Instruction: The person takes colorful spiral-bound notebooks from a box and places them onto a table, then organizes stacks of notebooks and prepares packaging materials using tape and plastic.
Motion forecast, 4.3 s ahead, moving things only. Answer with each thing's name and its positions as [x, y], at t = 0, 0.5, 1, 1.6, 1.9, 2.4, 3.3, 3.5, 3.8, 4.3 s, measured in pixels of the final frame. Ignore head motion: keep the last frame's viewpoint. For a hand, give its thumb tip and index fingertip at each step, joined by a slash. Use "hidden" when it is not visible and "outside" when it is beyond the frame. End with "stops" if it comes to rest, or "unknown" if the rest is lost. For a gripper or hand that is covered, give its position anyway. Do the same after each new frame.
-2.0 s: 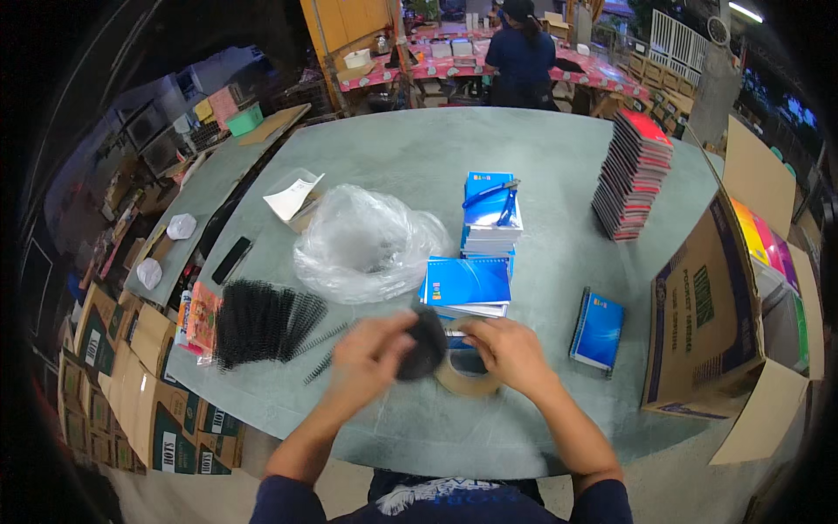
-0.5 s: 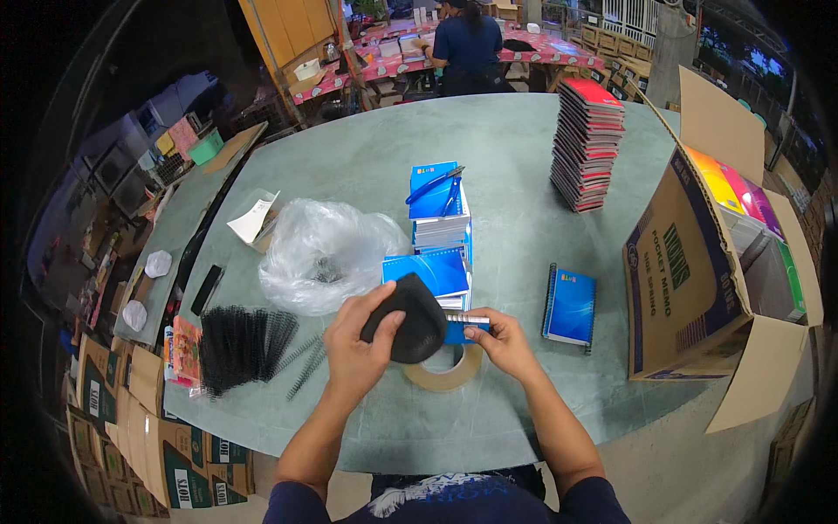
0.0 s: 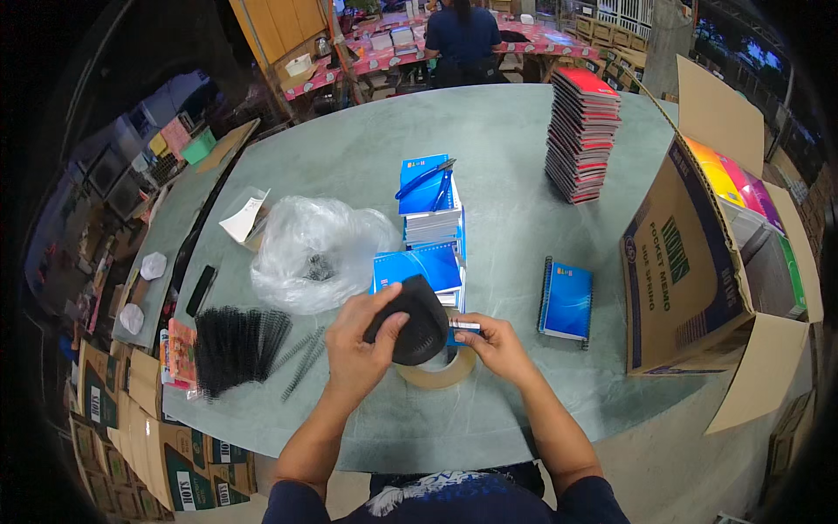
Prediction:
black rubber pad: [415, 322] [463, 430] [457, 423] stops
blue pocket notebook: [456, 330] [425, 328] [441, 330] [447, 331] [430, 332] [428, 329] [482, 328] [590, 268] [569, 293] [564, 295]
black spiral coil: [428, 314] [415, 313] [437, 323] [440, 324] [403, 323] [405, 319] [544, 274] [570, 264] [551, 289] [542, 292]
left hand: [414, 336]/[415, 308] [465, 419]/[468, 400] [434, 336]/[430, 315] [442, 341]/[435, 319] [473, 343]/[476, 321] [473, 347]/[478, 329] [471, 345]/[474, 323] [441, 337]/[439, 314] [417, 335]/[416, 324] [389, 314]/[393, 294]
right hand: [457, 337]/[446, 322] [456, 335]/[451, 315] [462, 327]/[455, 317] [466, 331]/[459, 321] [469, 340]/[461, 332] [471, 339]/[463, 329] [512, 333]/[507, 313] [570, 314]/[569, 294] [545, 332]/[548, 311] [539, 336]/[543, 320]

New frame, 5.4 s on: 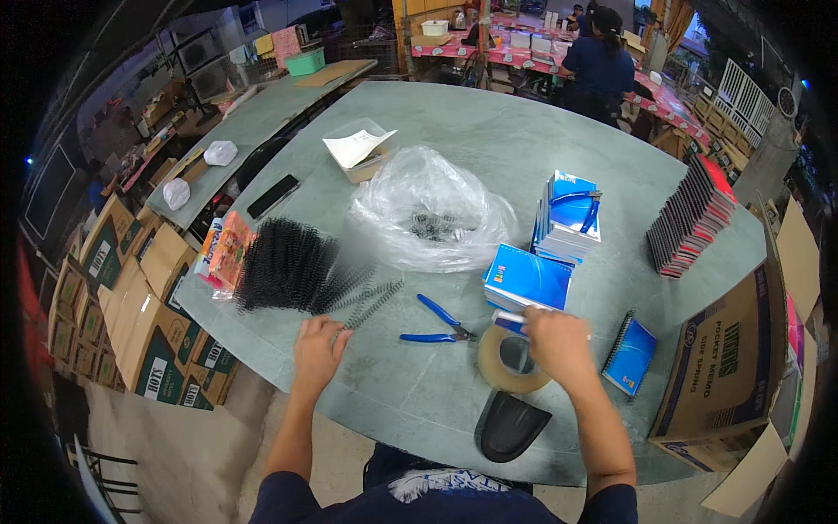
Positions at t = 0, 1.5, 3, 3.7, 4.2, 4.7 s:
black rubber pad: [509, 426] [509, 426] [484, 361] [501, 349] [508, 351] [527, 360]
blue pocket notebook: [521, 326] [519, 335] [527, 338] [539, 350] [536, 347] [545, 349]
black spiral coil: [367, 312] [473, 326] [481, 319] [470, 321] [462, 323] [508, 319]
left hand: [344, 337]/[337, 330] [479, 323]/[481, 313] [449, 347]/[470, 314] [480, 339]/[496, 311] [486, 343]/[507, 318] [508, 355]/[528, 332]
right hand: [528, 334]/[530, 325] [503, 336]/[501, 324] [537, 347]/[535, 333] [534, 355]/[532, 342] [530, 351]/[531, 339] [529, 357]/[526, 340]

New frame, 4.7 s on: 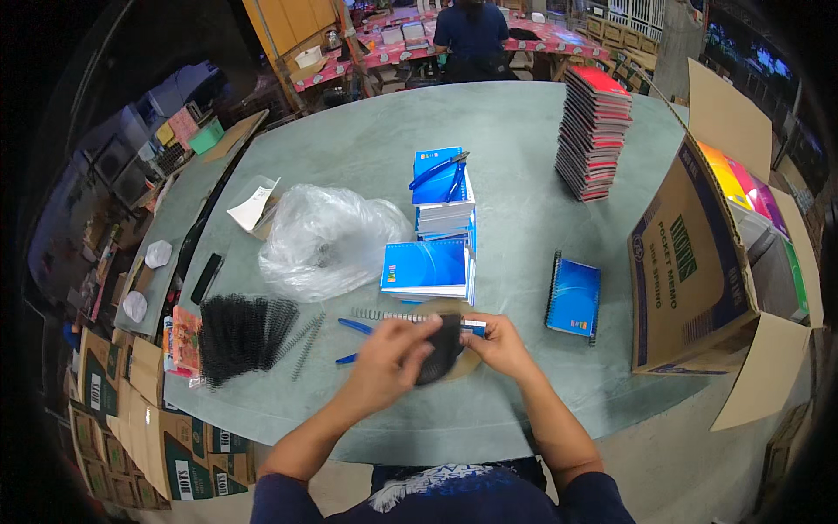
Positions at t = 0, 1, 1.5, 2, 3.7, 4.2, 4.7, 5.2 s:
black rubber pad: [436, 347] [467, 401] [459, 397] stops
blue pocket notebook: [461, 327] [433, 328] [431, 327] [466, 318] [571, 296] stops
blue pocket notebook: [424, 263] [424, 263] [424, 263] [424, 263] [451, 294] [422, 314] [434, 314] [423, 316]
black spiral coil: [399, 316] [424, 319] [410, 316] [468, 305] [549, 291] stops
black spiral coil: [308, 346] [308, 346] [308, 346] [308, 346] [308, 346] [311, 337] [384, 334] [379, 346]
left hand: [416, 348]/[423, 321] [465, 395]/[470, 380] [473, 338]/[481, 325] [442, 326]/[442, 311] [414, 326]/[419, 324] [296, 368]/[289, 363] [390, 344]/[383, 316] [398, 350]/[385, 319]
right hand: [455, 340]/[446, 325] [452, 339]/[447, 328] [462, 338]/[457, 341] [484, 320]/[484, 321] [454, 294]/[456, 278] [418, 320]/[421, 311] [409, 326]/[408, 308] [419, 319]/[408, 305]

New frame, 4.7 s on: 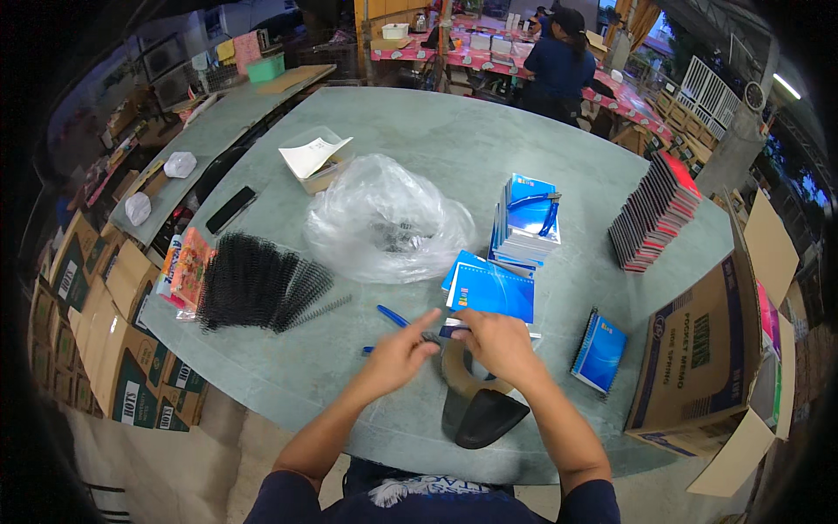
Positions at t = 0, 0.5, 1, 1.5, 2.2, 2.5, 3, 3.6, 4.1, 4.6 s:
black rubber pad: [490, 418] [490, 418] [490, 418] [490, 418] [490, 418] [490, 418] [490, 418] [426, 359] [447, 359] [470, 337]
blue pocket notebook: [482, 331] [472, 330] [469, 337] [471, 335] [471, 342] [476, 340] [482, 345] [486, 342] [497, 349] [493, 353]
black spiral coil: [429, 337] [430, 349] [425, 352] [421, 330] [435, 330] [431, 330] [426, 329] hidden hidden [483, 347]
left hand: [430, 348]/[431, 318] [443, 358]/[441, 323] [446, 356]/[447, 324] [424, 337]/[422, 320] [436, 337]/[432, 325] [426, 336]/[426, 323] [429, 338]/[419, 324] [427, 374]/[414, 345] [421, 356]/[433, 333] [451, 339]/[461, 316]
right hand: [458, 337]/[461, 319] [470, 333]/[464, 316] [468, 338]/[460, 322] [457, 333]/[455, 323] [453, 335]/[458, 328] [453, 338]/[459, 331] [446, 340]/[451, 324] [492, 345]/[496, 333] [500, 353]/[500, 340] [495, 361]/[493, 346]

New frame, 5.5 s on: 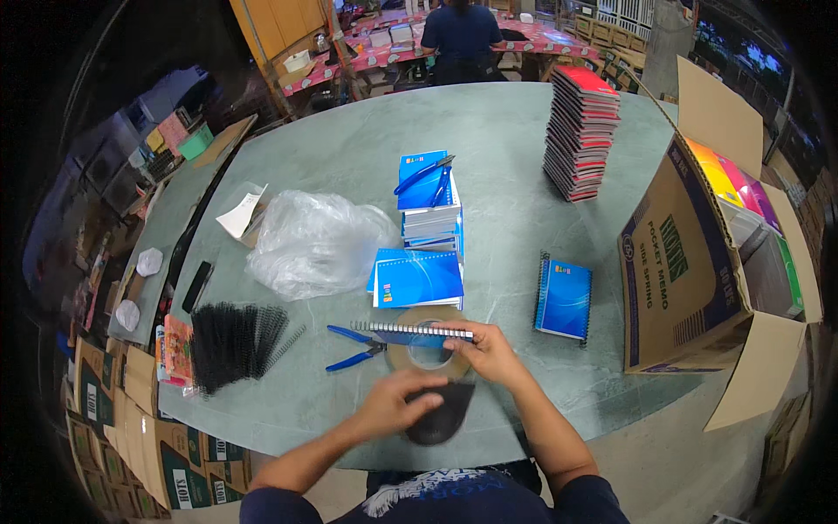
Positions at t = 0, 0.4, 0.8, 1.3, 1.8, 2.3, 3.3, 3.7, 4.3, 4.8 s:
blue pocket notebook: [422, 337] [439, 331] [423, 334] [423, 333] [518, 311] [566, 294] [547, 283] stops
blue pocket notebook: [419, 280] [419, 280] [419, 280] [419, 280] [419, 280] [419, 280] [419, 280] [428, 275] [423, 292] [434, 323]
black spiral coil: [409, 329] [395, 323] [395, 322] [396, 321] [520, 295] [546, 289] [524, 272] [524, 283] stops
left hand: [436, 397]/[439, 376] [446, 347]/[445, 317] [466, 349]/[468, 326] [468, 347]/[470, 330] [440, 335]/[438, 312] [453, 346]/[451, 333] [547, 328]/[526, 291] [421, 308]/[426, 284] [404, 318]/[407, 300] [392, 330]/[378, 300]
right hand: [444, 346]/[433, 328] [448, 341]/[441, 329] [457, 345]/[450, 338] [461, 345]/[454, 336] [543, 322]/[539, 303] [541, 335]/[554, 310] [563, 289]/[569, 273] unknown

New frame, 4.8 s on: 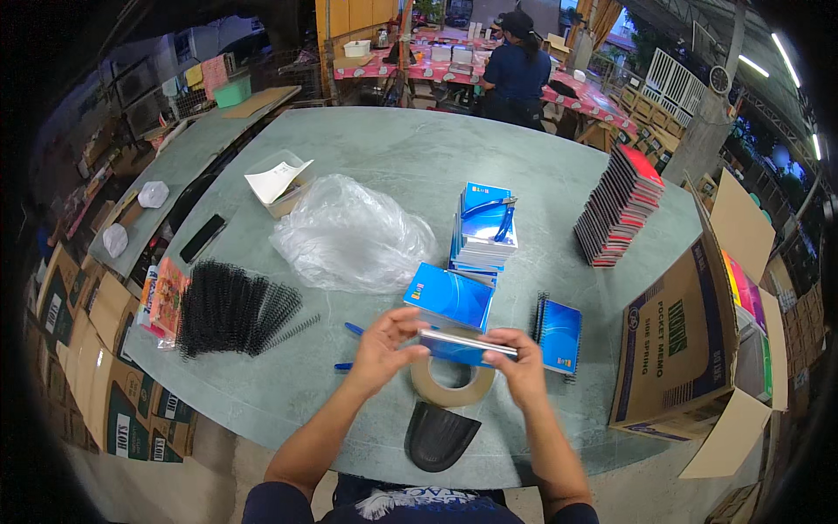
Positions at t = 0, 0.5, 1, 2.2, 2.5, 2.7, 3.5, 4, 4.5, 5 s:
black rubber pad: [440, 436] [440, 436] [440, 436] [440, 436] [440, 436] [440, 436] [440, 436] [440, 436] [436, 445] [399, 346]
blue pocket notebook: [465, 347] [454, 354] [441, 342] [441, 341] [441, 344] [442, 344] [445, 348] [452, 350] [443, 348] [461, 346]
black spiral coil: [292, 333] [292, 333] [290, 334] [317, 326] [389, 348] [390, 349] [397, 339] [392, 336] [376, 322] [422, 329]
left hand: [421, 344]/[412, 312] [441, 364]/[441, 348] [272, 351]/[272, 341] [338, 330]/[335, 307] [401, 349]/[398, 337] [401, 350]/[395, 340] [404, 340]/[400, 331] [399, 344]/[393, 326] [432, 436]/[424, 413] [375, 343]/[377, 305]
right hand: [481, 353]/[487, 338] [464, 359]/[487, 325] [437, 345]/[439, 335] [427, 340]/[430, 332] [424, 342]/[423, 331] [426, 343]/[425, 332] [427, 349]/[423, 337] [418, 345]/[423, 334] [461, 345]/[461, 330] [470, 354]/[468, 342]

